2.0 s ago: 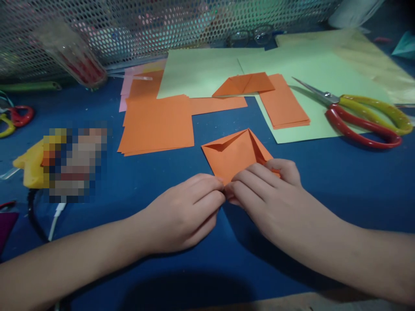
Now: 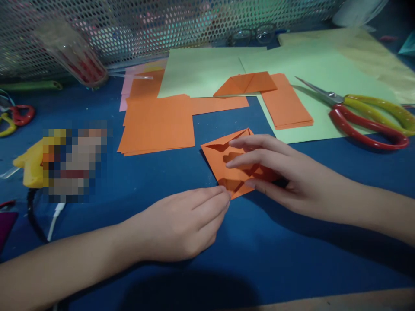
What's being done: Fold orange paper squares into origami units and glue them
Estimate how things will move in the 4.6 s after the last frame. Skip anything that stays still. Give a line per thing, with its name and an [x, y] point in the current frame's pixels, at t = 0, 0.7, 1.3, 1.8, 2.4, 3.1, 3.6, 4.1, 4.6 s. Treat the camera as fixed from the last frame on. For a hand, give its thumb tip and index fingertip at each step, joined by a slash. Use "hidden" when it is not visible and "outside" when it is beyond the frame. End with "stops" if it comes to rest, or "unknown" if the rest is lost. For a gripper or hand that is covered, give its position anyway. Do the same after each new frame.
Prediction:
orange folded origami paper: [235, 162] [236, 161] [237, 162] [237, 164] [239, 165] [235, 167] [237, 175] [240, 185] [242, 190]
left hand: [223, 222]/[230, 208] [224, 226]/[226, 220] [215, 207]/[230, 204] [211, 196]/[222, 185] [212, 194]/[216, 167] [205, 180]/[205, 181] [201, 182]/[212, 172] [212, 197]/[213, 200] [216, 198]/[216, 202]
right hand: [251, 174]/[228, 171] [257, 176]/[258, 184] [251, 191]/[254, 187] [250, 189]/[256, 184] [280, 186]/[253, 182] [269, 169]/[248, 170] [267, 179]/[247, 177] [276, 176]/[259, 186] [270, 184]/[255, 193]

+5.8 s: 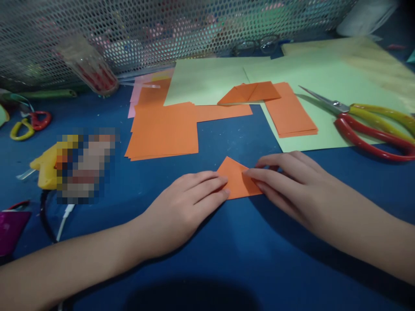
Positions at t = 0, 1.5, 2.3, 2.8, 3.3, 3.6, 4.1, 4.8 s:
orange folded origami paper: [236, 181] [238, 182] [233, 199] [224, 190] [230, 188] [226, 174] [253, 199] [234, 190]
left hand: [214, 200]/[225, 193] [210, 216]/[209, 210] [218, 203]/[224, 173] [210, 200]/[223, 176] [212, 212]/[223, 214] [210, 199]/[233, 194] [238, 297]/[263, 303] [210, 197]/[222, 184]

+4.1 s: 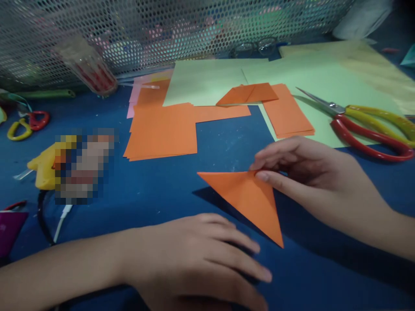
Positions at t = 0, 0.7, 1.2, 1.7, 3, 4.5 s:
orange folded origami paper: [252, 199] [232, 190] [231, 194] stops
left hand: [237, 295]/[261, 302] [209, 197]/[220, 183] [197, 186]/[221, 182] [208, 190]/[220, 187] [214, 210]/[223, 214] [213, 207]/[215, 202]
right hand: [257, 172]/[253, 161] [248, 186]/[238, 158] [244, 183]/[239, 182] [248, 187]/[245, 193] [269, 199]/[241, 209] [267, 199]/[246, 203]

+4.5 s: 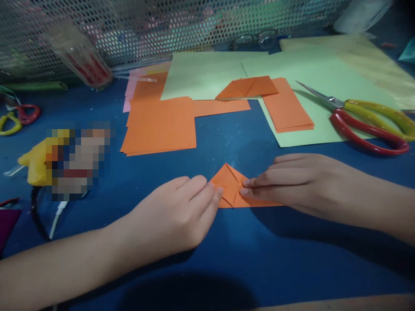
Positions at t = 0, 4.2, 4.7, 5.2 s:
yellow hot glue gun: [43, 156] hidden hidden [100, 15]
right hand: [268, 192]/[246, 196] [266, 199]/[229, 206] [259, 231]/[254, 229] [264, 232]/[229, 230]

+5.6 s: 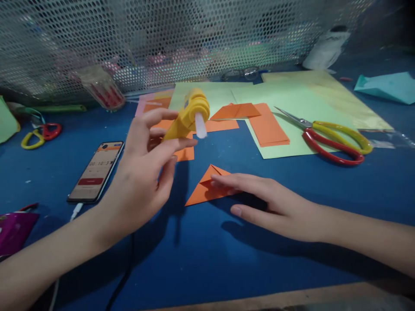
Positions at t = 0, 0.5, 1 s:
orange folded origami paper: [211, 187] [206, 187] [200, 187]
yellow hot glue gun: [189, 115] [243, 160] [268, 164]
left hand: [175, 155]/[199, 145] [206, 200]/[240, 187] [213, 228]/[248, 216]
right hand: [232, 209]/[208, 182] [231, 211]/[206, 196] [245, 178]/[219, 154]

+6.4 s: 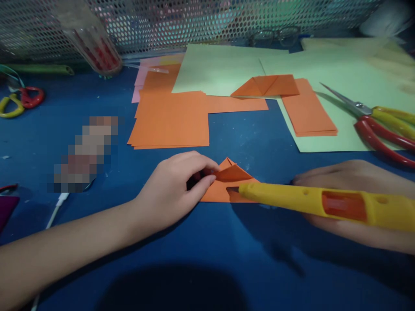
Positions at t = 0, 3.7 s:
yellow hot glue gun: [331, 203] [335, 210]
right hand: [301, 207]/[317, 219] [319, 202]/[323, 216]

